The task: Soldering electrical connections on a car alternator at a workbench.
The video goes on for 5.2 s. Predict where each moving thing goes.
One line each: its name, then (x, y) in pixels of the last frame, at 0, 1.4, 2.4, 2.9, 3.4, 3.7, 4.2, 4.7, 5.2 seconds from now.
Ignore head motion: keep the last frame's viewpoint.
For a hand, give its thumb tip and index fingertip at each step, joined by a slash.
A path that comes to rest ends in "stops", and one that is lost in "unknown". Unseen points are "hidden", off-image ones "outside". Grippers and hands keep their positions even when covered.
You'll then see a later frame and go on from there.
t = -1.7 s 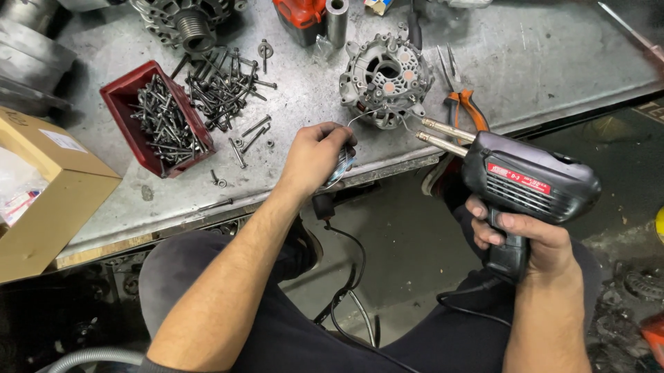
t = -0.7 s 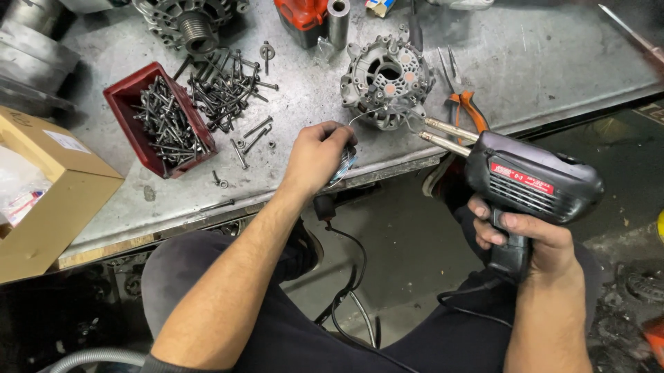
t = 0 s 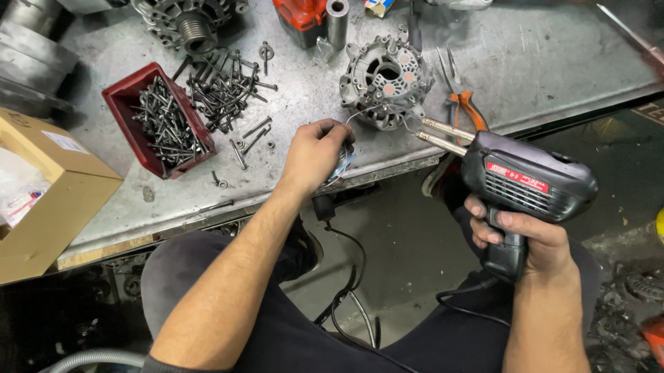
black soldering gun: (521, 183) (520, 183) (522, 182) (533, 180) (544, 172) (544, 175) (547, 171) (554, 163) (573, 179)
blue spool of solder wire: (339, 164) (341, 164) (342, 164) (342, 163) (339, 139) (340, 138) (343, 133) (356, 156) (332, 151)
open alternator housing with rectifier: (386, 82) (386, 82) (386, 82) (386, 82) (386, 82) (386, 82) (386, 82) (391, 86) (395, 92)
left hand: (343, 129)/(353, 143) (345, 132)/(353, 144) (344, 131)/(352, 142) (344, 128)/(352, 142) (367, 134)/(354, 119) (371, 134)/(357, 114) (346, 107)/(349, 107) (361, 131)/(366, 131) (346, 132)/(358, 118)
right hand: (504, 225)/(486, 169) (502, 224)/(485, 168) (506, 224)/(487, 168) (517, 224)/(492, 172) (527, 214)/(504, 161) (526, 219)/(507, 161) (529, 215)/(503, 163) (543, 207)/(508, 157) (569, 221)/(528, 176)

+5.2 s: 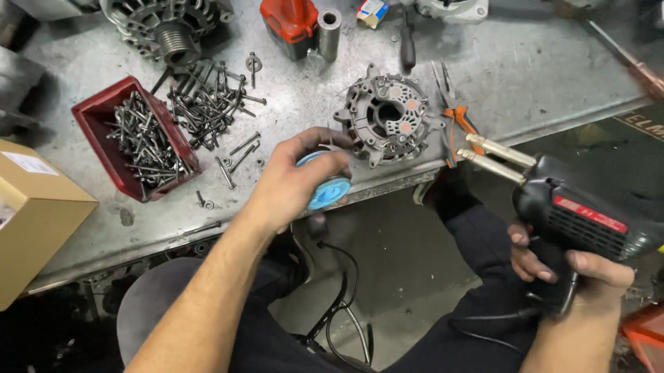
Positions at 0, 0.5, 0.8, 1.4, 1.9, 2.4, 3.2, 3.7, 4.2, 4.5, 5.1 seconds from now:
black soldering gun: (581, 216) (576, 235) (568, 229) (562, 231) (560, 230) (557, 230) (558, 228) (556, 227) (560, 230) (553, 228) (553, 230)
blue spool of solder wire: (325, 182) (315, 212) (315, 206) (316, 209) (315, 209) (316, 211) (327, 217) (328, 216) stops
left hand: (340, 163)/(352, 146) (333, 191)/(341, 198) (331, 185)/(338, 194) (332, 187)/(338, 193) (331, 188)/(339, 192) (336, 189)/(341, 194) (343, 192)/(338, 193) (340, 190)/(343, 189) (341, 192)/(341, 189) (342, 192)/(343, 186) (343, 204)/(344, 177)
right hand: (579, 262)/(532, 207) (564, 284)/(540, 209) (557, 278)/(535, 203) (549, 280)/(527, 206) (549, 279)/(528, 203) (546, 276)/(524, 207) (548, 278)/(527, 206) (549, 277)/(524, 205) (551, 277)/(527, 208) (546, 278)/(522, 206) (544, 277)/(519, 209)

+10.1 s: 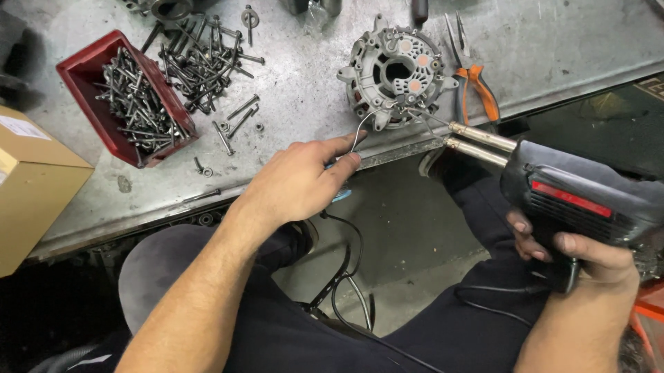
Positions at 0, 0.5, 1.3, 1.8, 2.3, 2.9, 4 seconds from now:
black soldering gun: (574, 197) (572, 195) (593, 202) (650, 182) (663, 188) outside (565, 193)
blue spool of solder wire: (340, 191) (352, 185) (344, 209) (353, 202) (347, 200) stops
left hand: (349, 161)/(355, 146) (357, 145)/(370, 158) (343, 167)/(352, 139) (351, 157)/(361, 153) (331, 129)/(339, 173) (357, 146)/(366, 163) (356, 150)/(364, 171)
right hand: (564, 249)/(539, 179) (564, 246)/(537, 180) (571, 243)/(537, 181) (645, 221)/(612, 127) outside outside (550, 244)/(516, 178)

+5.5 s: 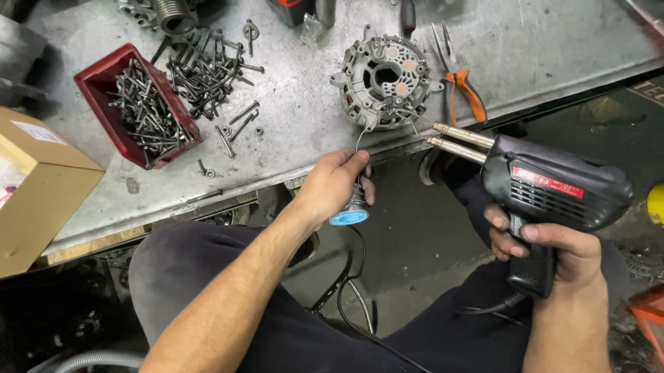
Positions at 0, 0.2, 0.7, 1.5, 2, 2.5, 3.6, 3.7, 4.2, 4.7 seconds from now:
left hand: (361, 155)/(368, 176) (361, 154)/(368, 176) (362, 157)/(370, 179) (360, 154)/(366, 176) (359, 154)/(367, 177) (361, 154)/(368, 177) (361, 153)/(368, 176) (363, 152)/(370, 177) (360, 152)/(368, 176) (346, 145)/(360, 163)

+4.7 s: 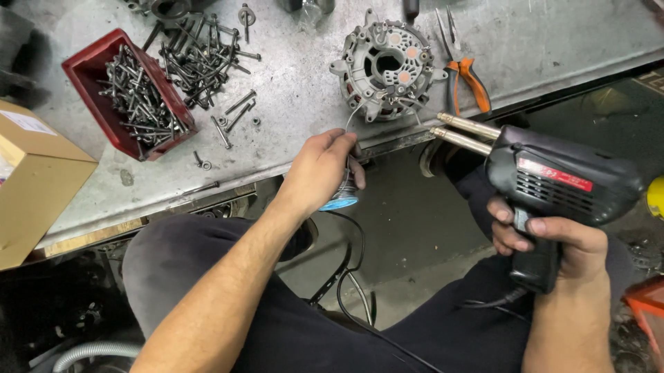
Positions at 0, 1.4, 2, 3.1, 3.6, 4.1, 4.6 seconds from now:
black soldering gun: (555, 181) (648, 173) (632, 178) (561, 190) (552, 189) (554, 188) (555, 195)
blue spool of solder wire: (340, 192) (338, 186) (342, 188) (352, 185) stops
left hand: (347, 137)/(362, 156) (345, 133)/(357, 140) (347, 129)/(357, 154) (351, 131)/(367, 145) stops
right hand: (539, 233)/(510, 168) (660, 211)/(643, 119) (655, 235)/(593, 141) (559, 232)/(514, 181) (548, 232)/(512, 176) stops

